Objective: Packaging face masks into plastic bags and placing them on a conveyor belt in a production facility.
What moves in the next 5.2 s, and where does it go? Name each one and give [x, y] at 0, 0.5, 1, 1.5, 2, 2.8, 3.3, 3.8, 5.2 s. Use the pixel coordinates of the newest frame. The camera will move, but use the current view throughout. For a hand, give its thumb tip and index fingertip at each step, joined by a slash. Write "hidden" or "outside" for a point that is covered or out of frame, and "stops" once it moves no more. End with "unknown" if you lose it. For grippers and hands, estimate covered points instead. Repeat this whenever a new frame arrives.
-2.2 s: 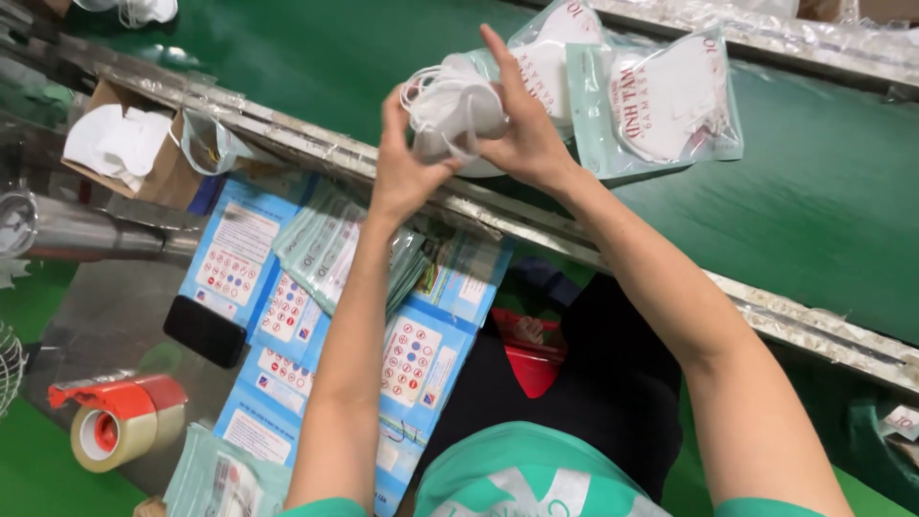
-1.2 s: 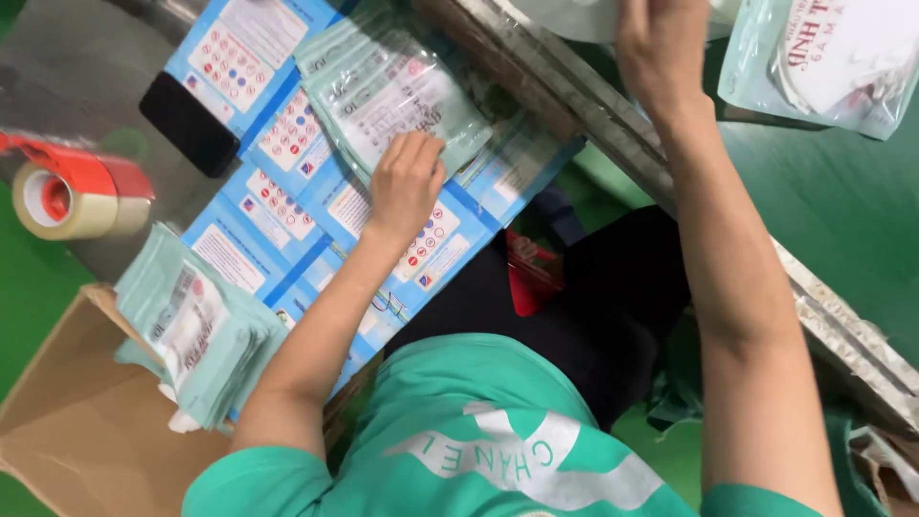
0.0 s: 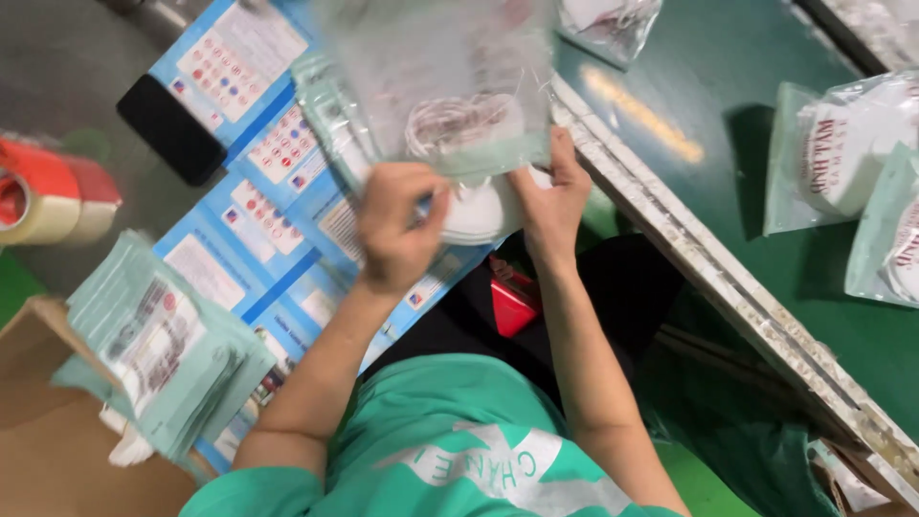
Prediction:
stack of white face masks: [468, 169] [483, 140] [514, 142] [575, 227] [562, 285] outside hidden hidden hidden
mint green plastic mask bag: [442, 79] [469, 94] [531, 132] [609, 221] [596, 272] outside hidden hidden hidden
pile of empty mint green bags: [342, 126] [342, 126] [342, 126] [342, 126] [342, 126] [342, 126] [384, 128] [376, 131] [396, 120]
packed bag of masks: [890, 230] [890, 230] [890, 230] [890, 230] [890, 230] [890, 230] [890, 230] [890, 230] outside
packed bag of masks: [836, 151] [836, 151] [836, 151] [836, 151] [836, 151] [836, 151] [836, 151] [836, 151] outside
packed bag of masks: [606, 20] [606, 20] [606, 20] [606, 20] [606, 20] [606, 20] [606, 20] [606, 20] [863, 266]
left hand: [454, 185]/[429, 175] [476, 170]/[463, 149] [554, 279]/[560, 261] [525, 225]/[529, 211] [510, 229]/[515, 219] [501, 224]/[513, 168] [372, 189]/[337, 146] [341, 162]/[297, 139] [413, 165]/[378, 99]
right hand: [503, 160]/[514, 133] [529, 165]/[545, 147] [552, 211]/[546, 205] [630, 238]/[670, 209] [637, 231]/[637, 236] outside [495, 188]/[501, 157] [429, 130]/[442, 93] [763, 169]/[796, 120]

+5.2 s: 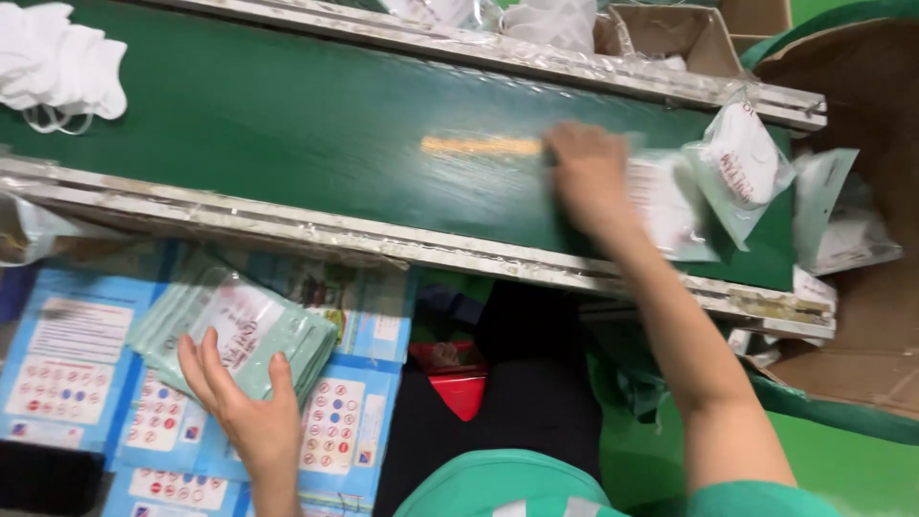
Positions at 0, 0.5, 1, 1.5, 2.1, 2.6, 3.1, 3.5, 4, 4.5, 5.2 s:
pile of empty mint green bags: [237, 330] [209, 383] stops
stack of white face masks: [60, 65] [216, 102] [343, 132] [449, 157] [466, 197] [468, 181] [482, 194] [472, 191] [459, 173] [447, 183] [256, 398]
left hand: [276, 360]/[204, 332] [186, 188]/[108, 146] [100, 107]/[95, 100] [448, 215]/[451, 205] [470, 242]/[414, 138] [461, 213]/[431, 159] [484, 243]/[442, 144] [483, 245]/[459, 162] [458, 210]/[434, 153] [246, 395]/[240, 389] [243, 402]/[234, 387]
right hand: [554, 178]/[548, 136] [590, 181]/[588, 147] [490, 200]/[465, 173] [455, 210]/[445, 164] [472, 214]/[491, 115] [480, 222]/[548, 107] [471, 233]/[526, 117] [460, 240]/[507, 120] [484, 192]/[479, 155] [473, 180]/[464, 170] [280, 362]/[284, 323]

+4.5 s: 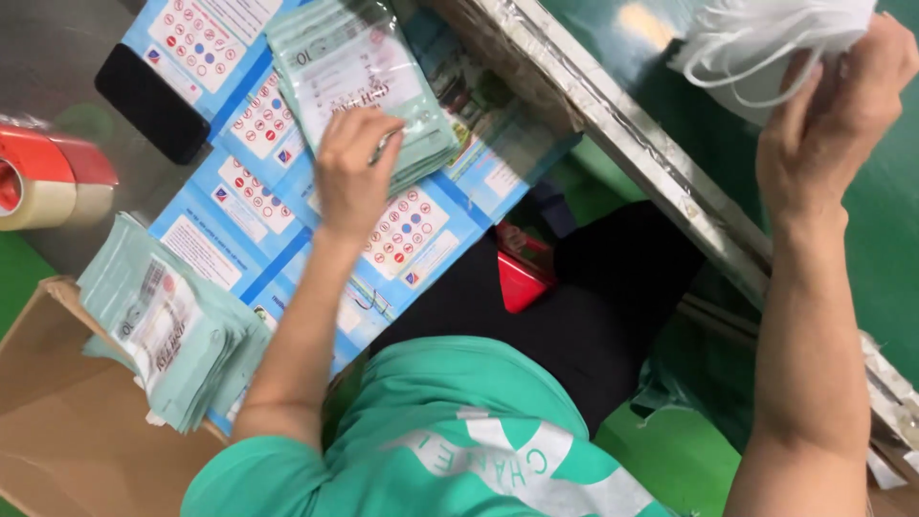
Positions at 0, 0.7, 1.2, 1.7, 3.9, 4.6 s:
stack of white face masks: [775, 36] [443, 132] [472, 130] [447, 129] [549, 283] outside
mint green plastic mask bag: [359, 83] [375, 75] [413, 77] [388, 64] [552, 270] outside
left hand: [406, 133]/[406, 123] [406, 135]/[407, 115] [469, 156]/[460, 155] [448, 139]/[424, 103] [547, 263]/[562, 253] [569, 40]/outside
right hand: [822, 49]/[828, 27] [460, 120]/[483, 84] [489, 129]/[510, 98] [507, 143]/[543, 96] [625, 276]/[635, 261] [900, 159]/outside

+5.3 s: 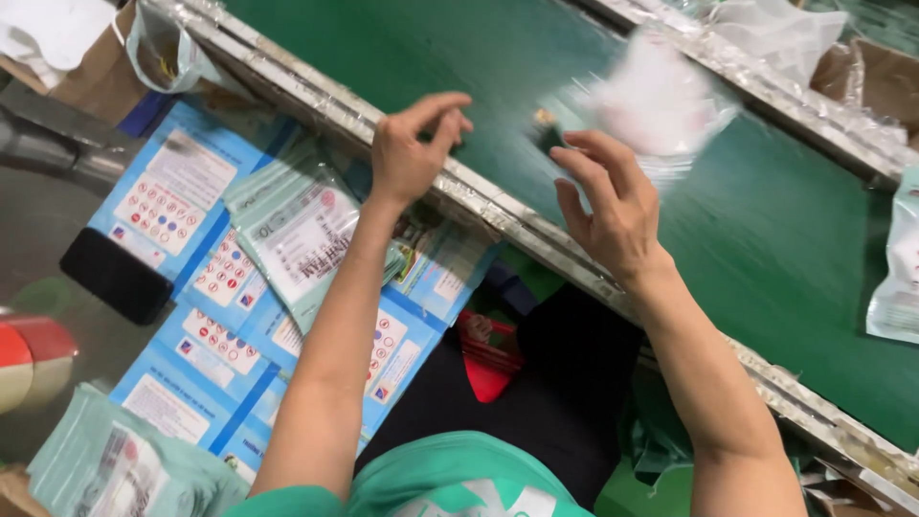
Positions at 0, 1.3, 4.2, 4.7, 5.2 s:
packed bag of masks: [649, 103] [765, 217] stops
stack of white face masks: hidden outside hidden [510, 126] [481, 110]
left hand: [463, 116]/[471, 102] outside unknown
right hand: [560, 174]/[558, 153] [535, 159]/[536, 114] [483, 90]/[485, 80] [488, 138]/[515, 97] [497, 160]/[534, 65]

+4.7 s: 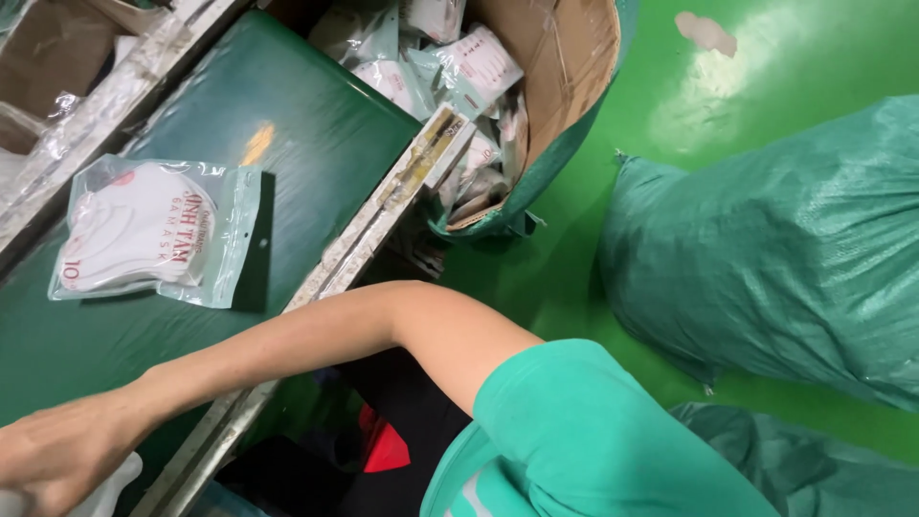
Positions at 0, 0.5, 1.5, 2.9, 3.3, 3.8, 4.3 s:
stack of white face masks: [29, 503] [24, 516] [51, 446] [121, 415] [52, 356] [86, 321] [105, 374]
single white face mask: [112, 485] [112, 485] [112, 485] [31, 459] hidden hidden hidden
right hand: outside outside [51, 412]/outside [115, 403]/[65, 390] [72, 333]/[39, 293] [118, 311]/[65, 303] [95, 368]/[73, 340]

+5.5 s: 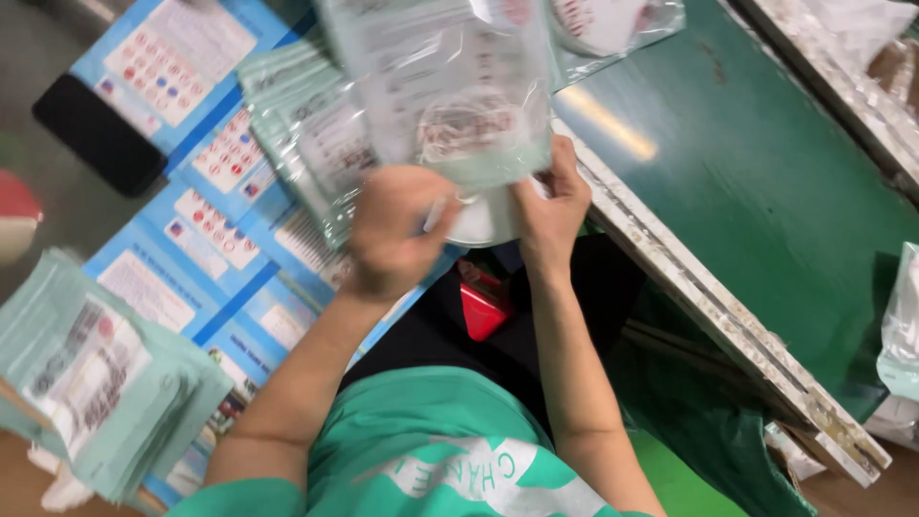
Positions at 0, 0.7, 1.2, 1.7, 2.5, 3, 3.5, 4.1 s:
stack of white face masks: [474, 165] [501, 123] [507, 227] [496, 257] [504, 256] [590, 267] [884, 287] [884, 287]
mint green plastic mask bag: [448, 83] [502, 88] [524, 216] [514, 239] [509, 242] [597, 259] [885, 282] [885, 282]
left hand: [475, 206]/[467, 207] [512, 222]/[512, 199] [541, 239]/[564, 200] [456, 208]/[458, 191] [493, 223]/[493, 221] [594, 265]/[597, 242] unknown
right hand: [504, 168]/[516, 143] [539, 192]/[538, 171] [531, 260]/[558, 229] [598, 229]/[604, 223] [569, 232]/[568, 237] [613, 259]/[616, 264] [752, 274]/[783, 256] [555, 39]/outside

